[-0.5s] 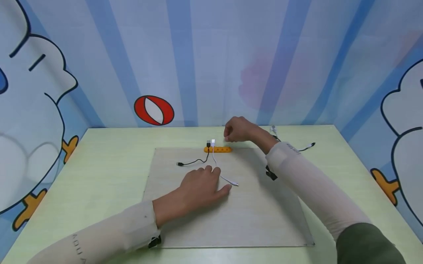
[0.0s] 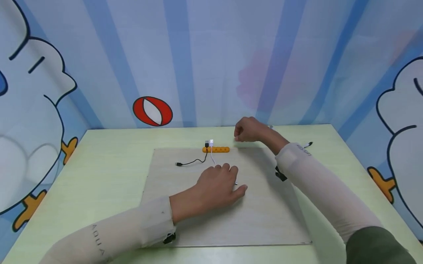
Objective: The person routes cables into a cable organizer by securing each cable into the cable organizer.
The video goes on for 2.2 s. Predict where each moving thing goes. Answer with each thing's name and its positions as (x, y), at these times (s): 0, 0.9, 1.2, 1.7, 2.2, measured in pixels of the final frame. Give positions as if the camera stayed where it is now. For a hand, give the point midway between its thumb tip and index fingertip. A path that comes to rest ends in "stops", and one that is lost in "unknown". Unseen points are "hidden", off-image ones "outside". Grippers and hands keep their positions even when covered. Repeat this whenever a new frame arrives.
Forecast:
left hand: (235, 178) (243, 160) (247, 157) (254, 146) (261, 138)
right hand: (233, 139) (254, 141) (262, 144) (271, 147) (279, 147)

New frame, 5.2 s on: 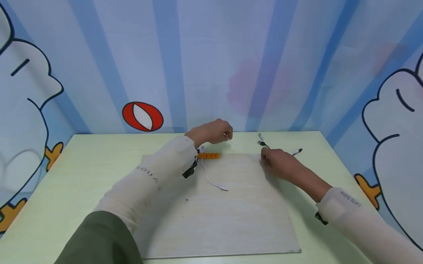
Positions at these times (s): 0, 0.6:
white USB cable: (243, 151) (226, 157)
left hand: (228, 138) (216, 141)
right hand: (258, 159) (239, 170)

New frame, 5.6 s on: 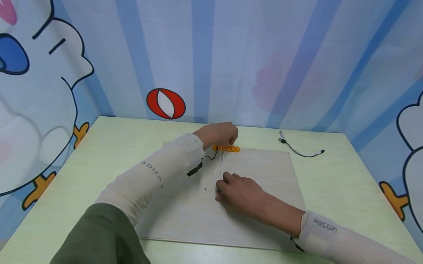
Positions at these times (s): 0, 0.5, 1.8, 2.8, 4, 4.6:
white USB cable: (222, 168) (227, 167) (246, 179) stops
left hand: (225, 139) (227, 144) (259, 142) (278, 145) stops
right hand: (219, 190) (223, 188) (261, 170) (289, 160) (302, 157) (298, 156)

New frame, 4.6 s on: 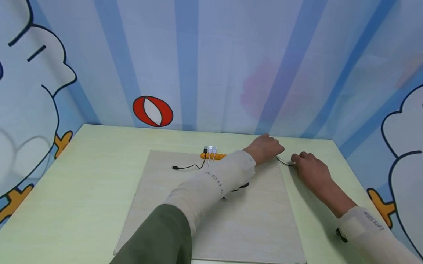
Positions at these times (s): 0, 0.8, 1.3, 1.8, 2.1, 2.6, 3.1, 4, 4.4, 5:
black USB cable: (287, 164) (285, 158) (273, 157) (263, 157) (252, 159) (236, 164) (223, 168) (219, 169) stops
left hand: (269, 151) (267, 152) (256, 151) (249, 147) (241, 146) (230, 148) (223, 149) stops
right hand: (287, 162) (285, 162) (277, 164) (265, 164) (257, 166) (241, 173) (228, 175) (222, 175) stops

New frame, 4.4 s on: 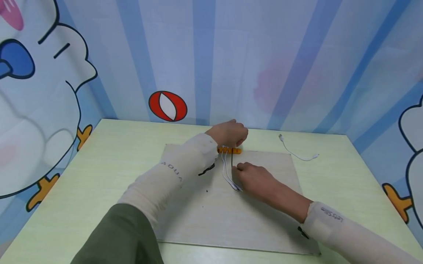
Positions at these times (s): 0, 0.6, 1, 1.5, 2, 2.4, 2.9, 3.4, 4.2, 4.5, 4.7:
black USB cable: (232, 162) (232, 162) (233, 162) (233, 163) (232, 163) (232, 165) (231, 168) (231, 169) (241, 182) stops
left hand: (233, 143) (234, 142) (232, 143) (232, 145) (231, 144) (232, 146) (233, 146) (235, 144) (255, 148) (265, 151) (270, 147)
right hand: (234, 170) (235, 172) (236, 174) (236, 175) (234, 176) (236, 181) (239, 180) (242, 181) (260, 176) (268, 173) (275, 171)

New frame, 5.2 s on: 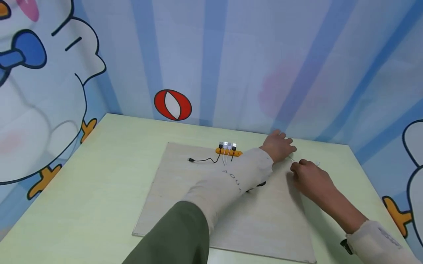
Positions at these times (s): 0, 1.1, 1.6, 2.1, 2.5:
white USB cable: (292, 159) (300, 166) (299, 166) (299, 162) (296, 156)
left hand: (281, 153) (283, 155) (282, 155) (283, 151) (272, 146)
right hand: (286, 171) (301, 169) (301, 168) (301, 165) (304, 163)

